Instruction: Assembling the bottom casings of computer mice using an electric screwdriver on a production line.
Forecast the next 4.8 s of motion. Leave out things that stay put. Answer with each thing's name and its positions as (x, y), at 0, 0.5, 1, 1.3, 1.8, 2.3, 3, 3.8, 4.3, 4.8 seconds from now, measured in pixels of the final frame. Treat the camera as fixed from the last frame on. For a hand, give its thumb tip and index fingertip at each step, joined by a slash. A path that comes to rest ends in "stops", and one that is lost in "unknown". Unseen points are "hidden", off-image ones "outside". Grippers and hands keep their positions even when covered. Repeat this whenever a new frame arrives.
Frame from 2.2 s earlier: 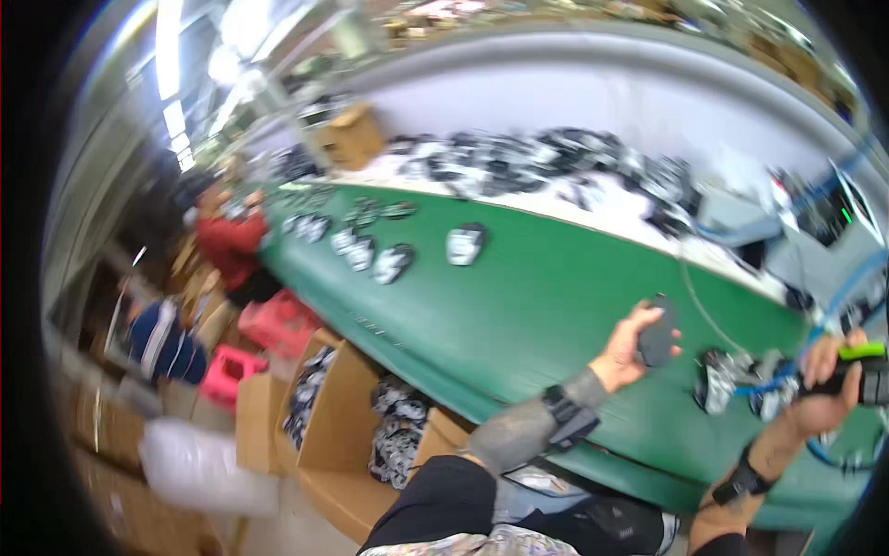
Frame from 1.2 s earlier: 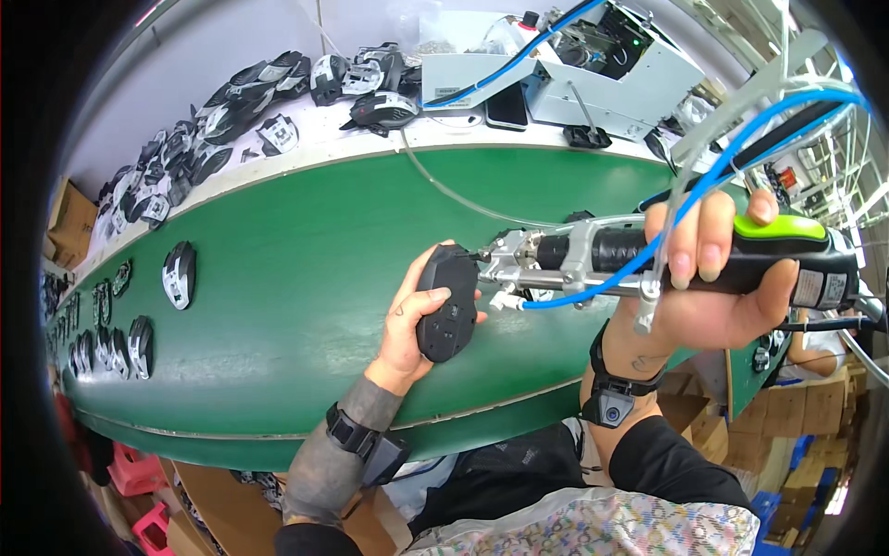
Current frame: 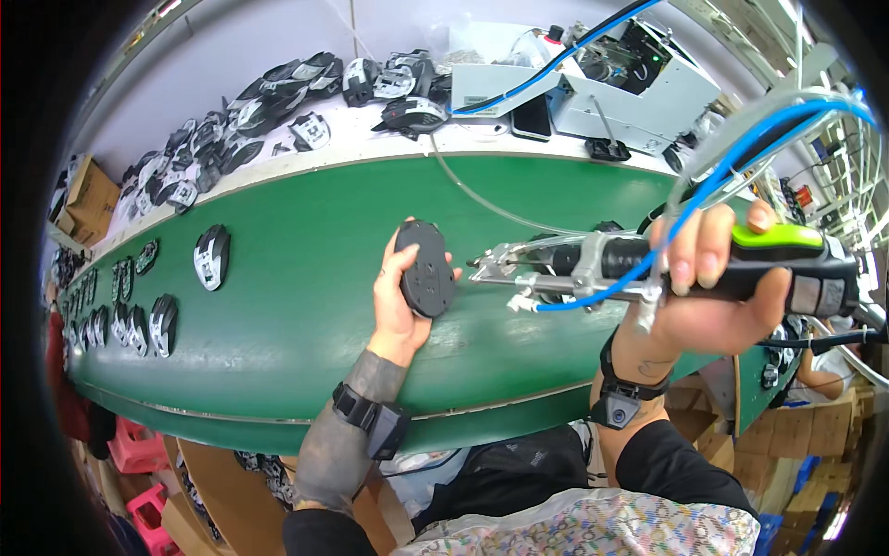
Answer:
black and green electric screwdriver: (702, 267) (664, 292) (659, 284) (677, 307) (656, 309) (694, 260) (701, 233) (743, 248) (740, 258) (747, 264)
black and silver computer mouse: (424, 268) (404, 264) (408, 266) (423, 271) (432, 273) (579, 309) stops
black and silver computer mouse: (211, 257) (211, 257) (211, 257) (211, 257) (211, 257) (211, 257) (317, 234) (457, 288) (467, 299) (458, 286)
left hand: (414, 251)/(420, 219) (390, 247)/(401, 209) (391, 247)/(401, 217) (408, 251)/(416, 221) (421, 257)/(426, 222) (362, 225)/(325, 198) (336, 247)/(295, 223) (434, 264)/(464, 251) (448, 277)/(468, 243) (442, 265)/(455, 231)
right hand: (791, 282)/(761, 208) (757, 319)/(711, 227) (750, 313)/(707, 238) (774, 340)/(741, 254) (756, 356)/(716, 268) (723, 267)/(664, 207) (665, 245)/(642, 199) (785, 265)/(753, 202) (790, 278)/(754, 217) (809, 289)/(788, 218)

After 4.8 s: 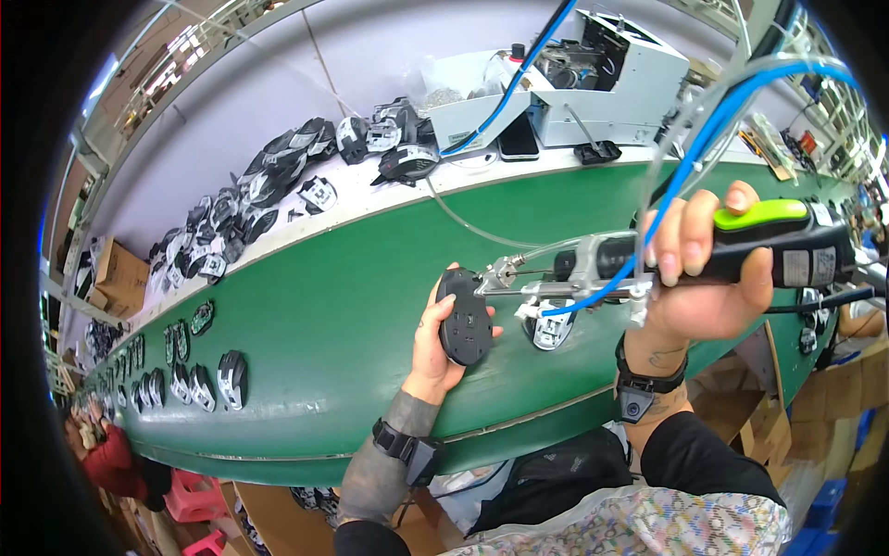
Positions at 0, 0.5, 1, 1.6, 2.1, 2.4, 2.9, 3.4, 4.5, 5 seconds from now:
black and green electric screwdriver: (694, 253) (666, 250) (641, 270) (605, 298) (607, 306) (630, 303) (629, 327) (622, 227) (639, 228) (632, 230)
black and silver computer mouse: (464, 317) (455, 319) (457, 321) (421, 306) (423, 310) (420, 308) (442, 315) hidden (407, 297) (410, 305)
left hand: (450, 301)/(459, 267) (436, 302)/(453, 263) (438, 304)/(458, 264) (412, 293)/(416, 256) (409, 302)/(417, 257) (405, 296)/(411, 259) (428, 301)/(433, 266) (429, 322)/(411, 280) (452, 325)/(448, 310) (430, 312)/(407, 278)
right hand: (769, 260)/(730, 195) (741, 250)/(697, 193) unknown

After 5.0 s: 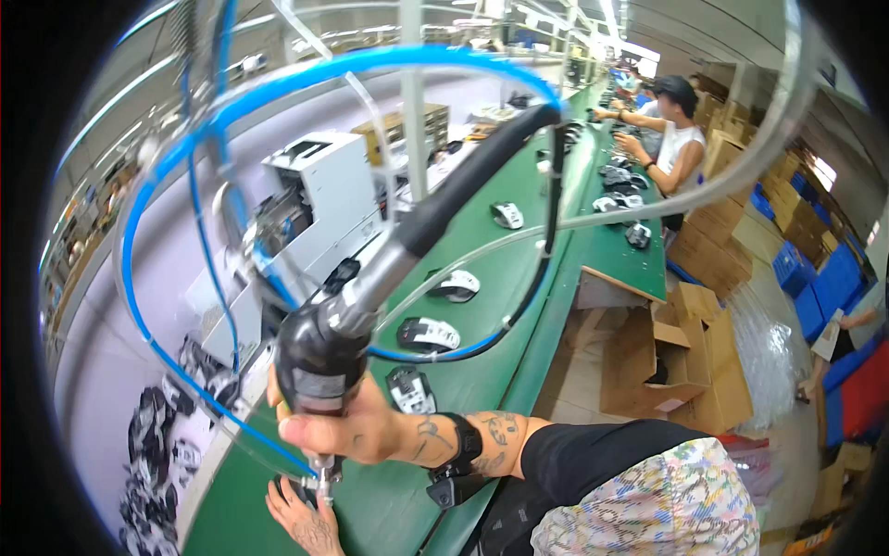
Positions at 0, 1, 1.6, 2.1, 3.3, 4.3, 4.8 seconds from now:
black and green electric screwdriver: (320, 382) (342, 459) (334, 452) (345, 375) (446, 324) (457, 357) (451, 353)
black and silver computer mouse: (300, 495) (333, 471) (339, 470) (283, 453) (372, 451) stops
left hand: (316, 491)/(280, 478) (294, 478)/(297, 456) (294, 483)/(301, 464) (264, 471)/(257, 456) (347, 515)/(284, 524) unknown
right hand: (286, 430)/(274, 398) (394, 440)/(324, 414) (357, 459)/(325, 421) (331, 351)/(316, 347) (415, 300)/(395, 302) (435, 334)/(417, 335) (429, 336)/(406, 339)

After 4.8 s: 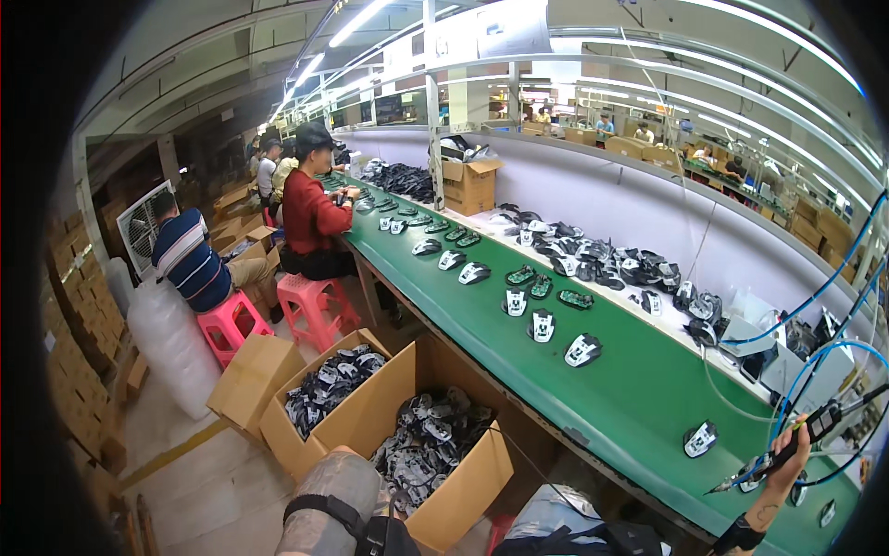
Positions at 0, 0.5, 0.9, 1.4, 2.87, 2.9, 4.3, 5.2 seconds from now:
black and green electric screwdriver: (795, 443) (795, 446) (795, 454) hidden hidden hidden (814, 445) (810, 445)
black and silver mouse top shell: (582, 350) (582, 350) (582, 350) (582, 350) (612, 312) (613, 312) (615, 323) (615, 323)
black and silver mouse top shell: (542, 325) (542, 325) (542, 325) (542, 325) (542, 325) (542, 325) (552, 319) (557, 304)
right hand: (804, 425)/(798, 418) (802, 434)/(802, 422) (796, 452)/(801, 436) (765, 425)/(769, 422) (758, 456)/(765, 458) (758, 456)/(765, 459) (772, 452)/(800, 449) (765, 451)/(795, 449)

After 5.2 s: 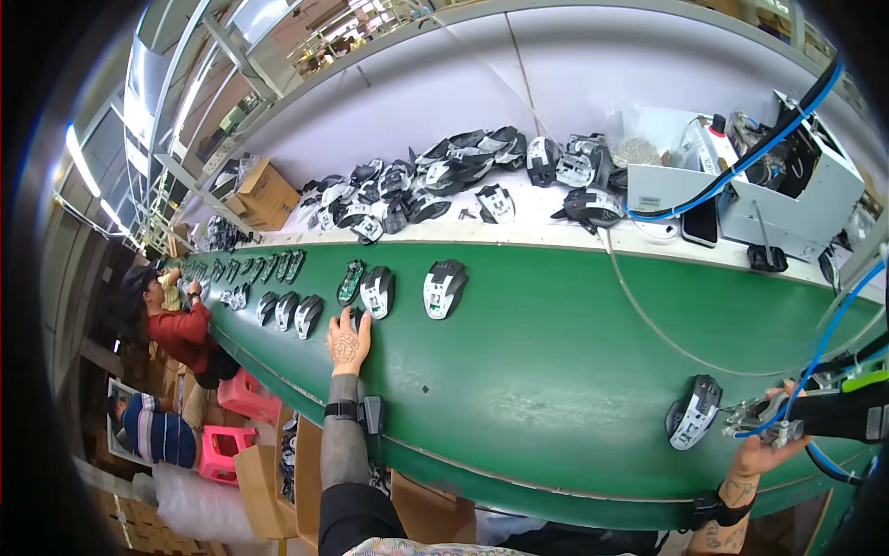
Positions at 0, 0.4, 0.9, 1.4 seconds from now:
black and green electric screwdriver: (831, 414) (832, 416) (833, 424) (839, 340)
black and silver mouse top shell: (354, 322) (338, 280) (359, 270) hidden
left hand: (369, 318)/(346, 309) (351, 290)/(332, 267) (365, 277)/(354, 254) (483, 218)/(488, 200)
right hand: (751, 443)/(808, 399) (758, 443)/(812, 396) (788, 448)/(807, 396) (744, 403)/(821, 387)

